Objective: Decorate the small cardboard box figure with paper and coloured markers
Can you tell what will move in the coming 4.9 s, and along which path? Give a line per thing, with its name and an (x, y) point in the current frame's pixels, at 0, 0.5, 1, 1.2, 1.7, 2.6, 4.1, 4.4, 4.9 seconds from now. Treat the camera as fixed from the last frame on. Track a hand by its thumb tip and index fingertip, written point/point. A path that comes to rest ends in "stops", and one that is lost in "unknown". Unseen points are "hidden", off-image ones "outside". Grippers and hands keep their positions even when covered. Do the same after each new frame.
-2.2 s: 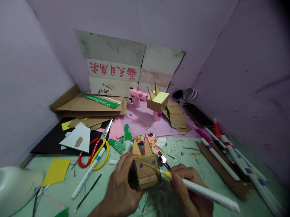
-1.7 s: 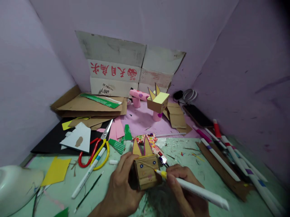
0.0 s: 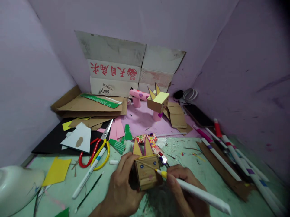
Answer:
white marker with yellow band: (194, 190) (194, 191) (196, 192) (195, 190) (195, 192) (195, 198) (191, 196) (191, 195) (190, 198)
right hand: (171, 176)/(168, 182) (170, 177)/(167, 182) (171, 176)/(167, 182) (171, 176)/(168, 181) (170, 177)/(167, 183) (172, 185)/(167, 189) (167, 182)/(164, 187) (167, 183)/(163, 187) (166, 185)/(162, 190)

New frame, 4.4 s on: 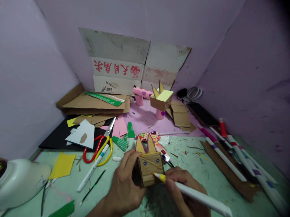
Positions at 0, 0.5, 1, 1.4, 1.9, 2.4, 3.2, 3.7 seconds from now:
white marker with yellow band: (194, 193) (193, 195) (195, 196) (195, 196) (195, 194) (209, 191) (193, 187) (189, 190)
right hand: (170, 180)/(166, 184) (169, 182)/(165, 187) (169, 182)/(166, 186) (170, 181)/(167, 186) (169, 180)/(166, 185) (185, 175)/(179, 177) (173, 178)/(166, 176) (168, 180)/(162, 178)

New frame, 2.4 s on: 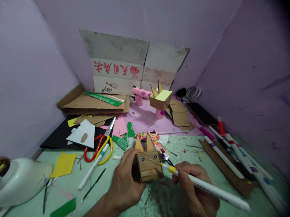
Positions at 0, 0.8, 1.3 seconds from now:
white marker with yellow band: (206, 187) (190, 183) (187, 186)
right hand: (183, 172)/(178, 174) (172, 175)/(165, 173) (167, 177)/(162, 176)

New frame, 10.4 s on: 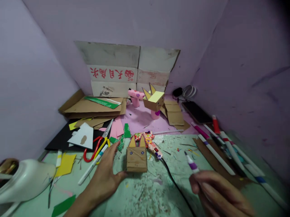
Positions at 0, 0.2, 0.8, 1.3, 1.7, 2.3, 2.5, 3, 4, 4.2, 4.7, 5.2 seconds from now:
small cardboard box figure with pointed ears: (137, 158) (137, 158) (142, 163) (142, 165) (143, 164) (143, 164) (143, 164) (143, 164) (142, 164) (142, 165) (144, 166) (143, 163)
white marker with purple band: hidden (221, 180) (197, 183) (173, 181) (171, 181) (168, 181) (170, 180) (170, 179) (168, 182) (168, 181) (171, 182) (197, 178)
left hand: (121, 167)/(119, 143) (129, 172)/(129, 142) (137, 172)/(134, 150) (138, 172)/(135, 149) (137, 173)/(136, 149) (135, 174)/(136, 151) (135, 176)/(136, 151) (134, 176)/(136, 151) (137, 173)/(136, 152) (137, 172)/(136, 152) (136, 174)/(137, 152) (138, 172)/(136, 150)

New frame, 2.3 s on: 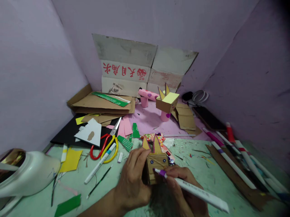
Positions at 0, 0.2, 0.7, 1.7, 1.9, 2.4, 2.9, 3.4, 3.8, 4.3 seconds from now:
white marker with purple band: (193, 189) (193, 188) (193, 187) (193, 190) (192, 189) (196, 191) (231, 189) (201, 191) (201, 189) (198, 189)
right hand: (172, 179)/(166, 178) (173, 177)/(166, 177) (172, 176)/(166, 179) (170, 178)/(165, 181) (171, 179)/(165, 182) (172, 178)/(166, 182) (203, 172)/(196, 182) (179, 179)/(173, 182) (178, 177)/(172, 182) (176, 178)/(171, 182)

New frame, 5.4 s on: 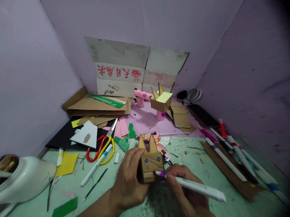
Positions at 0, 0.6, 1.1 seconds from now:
white marker with purple band: (192, 185) (191, 185) (199, 178)
right hand: (170, 175)/(166, 181) (170, 175)/(167, 180) (176, 168)/(174, 173)

